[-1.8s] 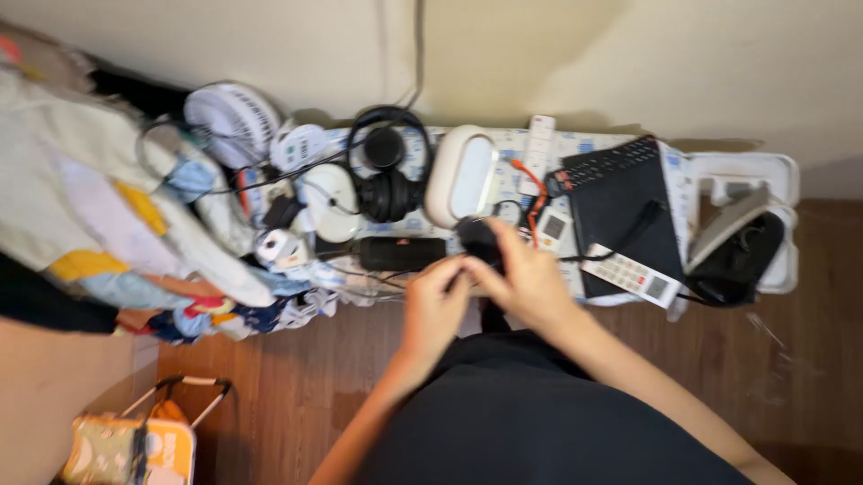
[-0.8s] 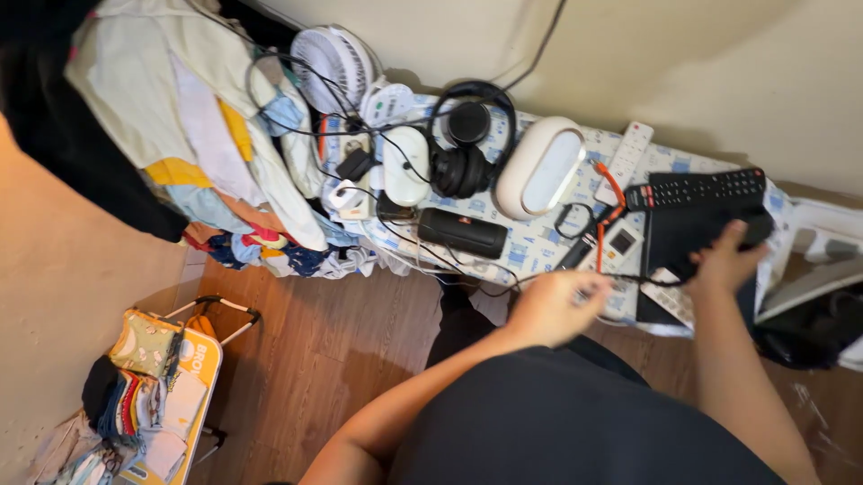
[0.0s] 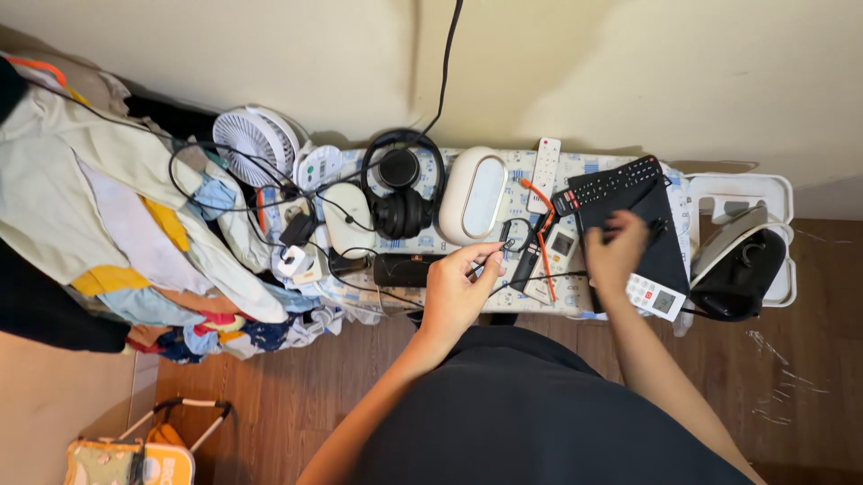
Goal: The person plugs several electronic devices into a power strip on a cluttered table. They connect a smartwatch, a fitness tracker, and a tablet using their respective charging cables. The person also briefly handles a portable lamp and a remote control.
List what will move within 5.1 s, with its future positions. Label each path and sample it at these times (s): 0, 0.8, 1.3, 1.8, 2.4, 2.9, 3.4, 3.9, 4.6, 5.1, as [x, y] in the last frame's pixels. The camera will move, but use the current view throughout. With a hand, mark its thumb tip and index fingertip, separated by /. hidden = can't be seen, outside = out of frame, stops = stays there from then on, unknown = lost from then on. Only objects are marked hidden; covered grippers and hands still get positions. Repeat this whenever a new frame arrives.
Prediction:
smartwatch with orange strap: [545, 224] [575, 230] [563, 262] [547, 266] [575, 261] [633, 296] [637, 290] [567, 283] [494, 238] [503, 276]
thin black magnetic charging cable: [480, 267] [469, 256] [517, 257] [350, 274] [391, 284] [430, 324] [432, 295] [493, 337] [506, 303] [466, 289]
left hand: [498, 258]/[500, 246] [494, 251]/[494, 234] [510, 270]/[515, 242] [510, 280]/[510, 252] [544, 316]/[555, 283] [596, 370]/[586, 372] [580, 340]/[592, 303] [463, 235]/[542, 263] [488, 264]/[506, 228] [479, 272]/[500, 252]
right hand: [594, 231]/[617, 216] [591, 235]/[579, 227] [600, 278]/[558, 225] [542, 302]/[575, 250] [541, 289]/[601, 232] [600, 298]/[690, 265] [614, 284]/[689, 261] [590, 297]/[615, 251] [558, 252]/[586, 178] [499, 311]/[481, 259]

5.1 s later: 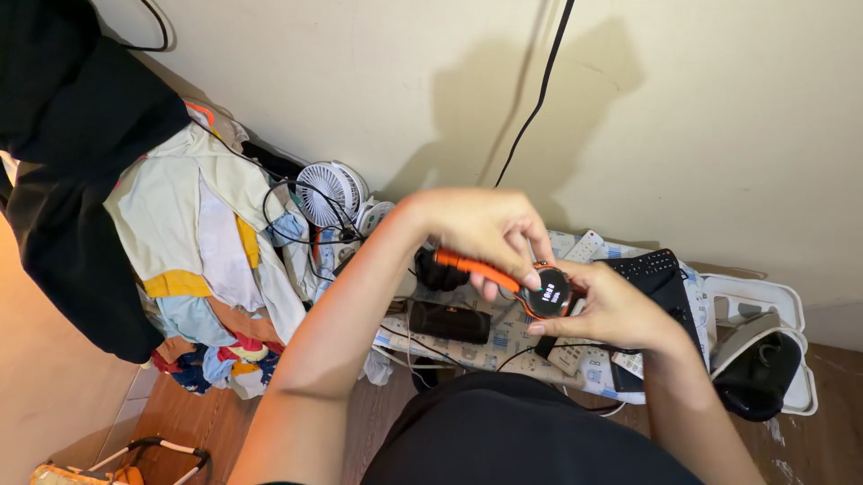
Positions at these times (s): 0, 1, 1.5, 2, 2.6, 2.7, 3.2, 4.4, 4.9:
smartwatch with orange strap: [547, 292] [561, 252] [555, 258] [558, 266] [560, 263] [561, 263] [561, 264] [560, 264] [548, 268]
thin black magnetic charging cable: [516, 299] [528, 225] [512, 230] [513, 236] [516, 232] [516, 232] [515, 232] [514, 231] [514, 223]
left hand: [531, 282]/[545, 276] [539, 272]/[542, 241] [558, 324]/[558, 284] [551, 294]/[539, 237] [550, 294]/[544, 238] [550, 294]/[544, 238] [549, 295]/[543, 241] [547, 294]/[539, 238] [534, 288]/[529, 241]
right hand: [535, 330]/[523, 286] [615, 247]/[558, 227] [622, 247]/[551, 228] [600, 251]/[549, 235] [601, 254]/[554, 232] [602, 255]/[554, 231] [602, 255]/[556, 231] [603, 257]/[555, 230] [579, 277]/[557, 231]

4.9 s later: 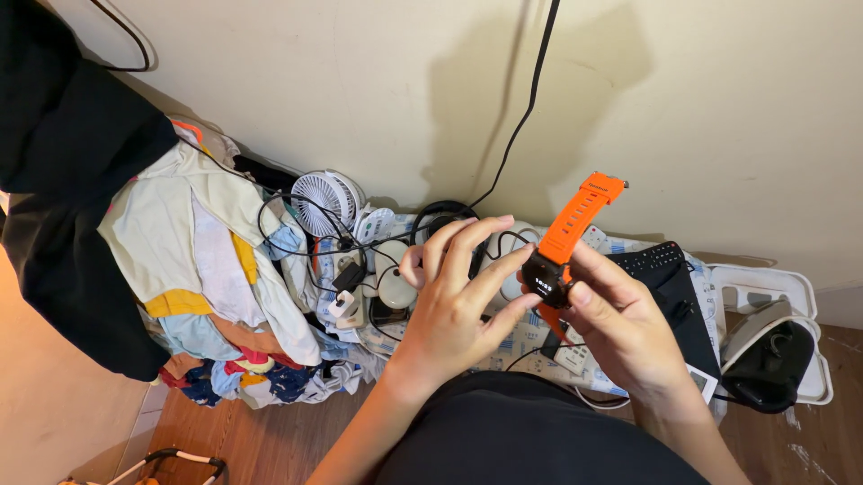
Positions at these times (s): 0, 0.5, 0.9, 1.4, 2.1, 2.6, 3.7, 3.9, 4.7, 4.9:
smartwatch with orange strap: [547, 278] [544, 288] [540, 288] [533, 295] [530, 299] [528, 297] [544, 257] [560, 260] [622, 320] [614, 311]
thin black magnetic charging cable: [510, 234] [508, 246] [520, 270] [516, 275] [517, 263] [509, 254] [512, 253] [530, 230] [510, 299] [499, 291]
left hand: [533, 301]/[525, 253] [518, 293]/[519, 259] [497, 284]/[506, 258] [500, 286]/[506, 261] [492, 284]/[499, 265] [485, 288]/[500, 256] [518, 228]/[519, 233] [533, 239]/[532, 240] [561, 325]/[562, 298] [542, 310]/[550, 282]
right hand: [579, 285]/[556, 237] [533, 323]/[552, 270] [531, 327]/[560, 247] [527, 325]/[525, 268] [523, 339]/[535, 275] [523, 347]/[565, 247] [575, 253]/[536, 249] [591, 258]/[553, 252] [630, 308]/[616, 312] [618, 296]/[608, 294]

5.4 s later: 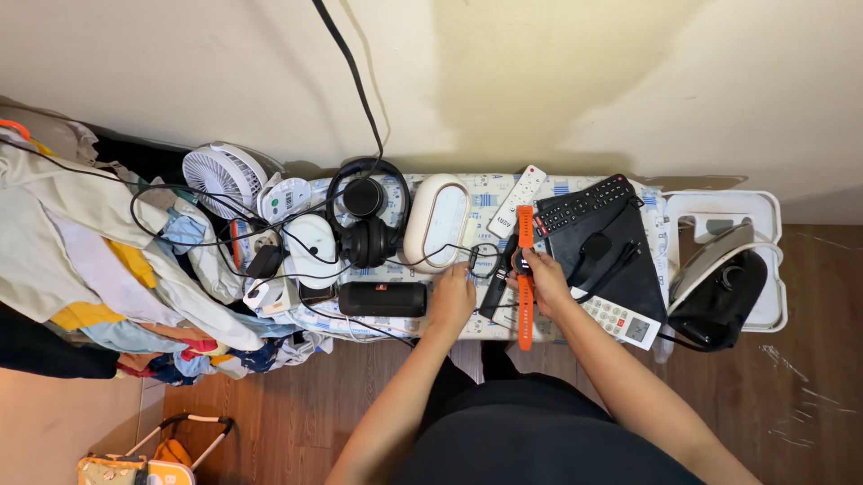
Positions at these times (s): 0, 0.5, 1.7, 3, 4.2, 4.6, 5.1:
smartwatch with orange strap: [523, 261] [526, 263] [486, 269] [466, 282] [402, 312] stops
black fitness band: [484, 260] [484, 260] hidden [467, 306] [431, 302] [407, 332] [409, 355]
thin black magnetic charging cable: [442, 251] [445, 254] [437, 237] [477, 247] [419, 305] [373, 364] [353, 356]
left hand: [471, 278]/[468, 263] [477, 269]/[468, 270] [482, 269]/[479, 265] [465, 299]/[461, 286] [362, 324]/[391, 288] [328, 350]/[363, 307] [322, 376]/[354, 321]
right hand: [525, 248]/[518, 256] [541, 246]/[516, 258] [505, 269]/[488, 256] [505, 240]/[506, 235] [437, 305]/[446, 292] [382, 359]/[404, 351] [381, 346]/[394, 345]

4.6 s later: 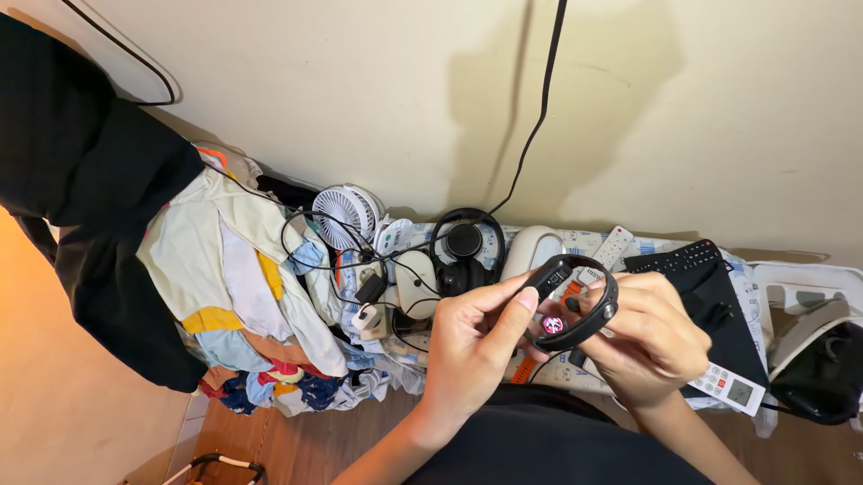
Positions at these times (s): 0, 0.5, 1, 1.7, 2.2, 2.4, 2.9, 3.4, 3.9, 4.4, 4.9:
black fitness band: [570, 302] [577, 314] [584, 342] [607, 341] [618, 333] [619, 331] [619, 329] [567, 307] [573, 320] [576, 327] [591, 293]
thin black magnetic charging cable: [574, 304] [571, 290] [577, 323] [597, 318] [483, 297] [484, 298] [649, 273] [655, 292] [641, 317] [538, 357] [571, 350]
left hand: [531, 295]/[549, 272] [534, 309]/[554, 275] [540, 328]/[564, 294] [560, 343]/[572, 294] [622, 388]/[610, 299] [615, 380]/[605, 300] [560, 327]/[591, 311] [537, 306]/[588, 310] [528, 316]/[573, 342] [516, 286]/[556, 294] [531, 276]/[565, 259]
right hand: [559, 315]/[590, 303] [567, 300]/[592, 291] [582, 326]/[605, 320] [595, 325]/[610, 310] [608, 301]/[592, 303] [599, 305]/[588, 301] [656, 290]/[648, 300] [664, 306]/[657, 308] [647, 333]/[640, 280] [601, 359]/[603, 324] [585, 357]/[589, 329]

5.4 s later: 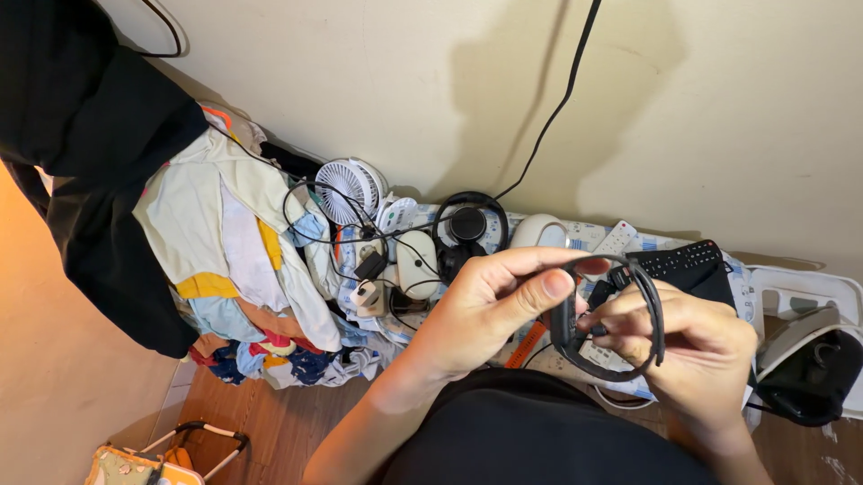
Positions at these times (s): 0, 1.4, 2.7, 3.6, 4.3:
black fitness band: [605, 318] [607, 319] [505, 297] [566, 322] [556, 296]
thin black magnetic charging cable: [595, 330] [428, 286] [525, 288] [530, 295] [510, 302]
black multi-head charging cable: [690, 327] [690, 327] [690, 327] [665, 298] [591, 262]
left hand: [562, 277]/[596, 264] [608, 310]/[594, 298] [508, 303]/[502, 300] [583, 325]/[565, 314] [561, 314]/[560, 291]
right hand: [607, 343]/[618, 331] [609, 316]/[576, 313] [565, 292]/[568, 282] [646, 296]/[668, 289] [715, 322]/[730, 310]

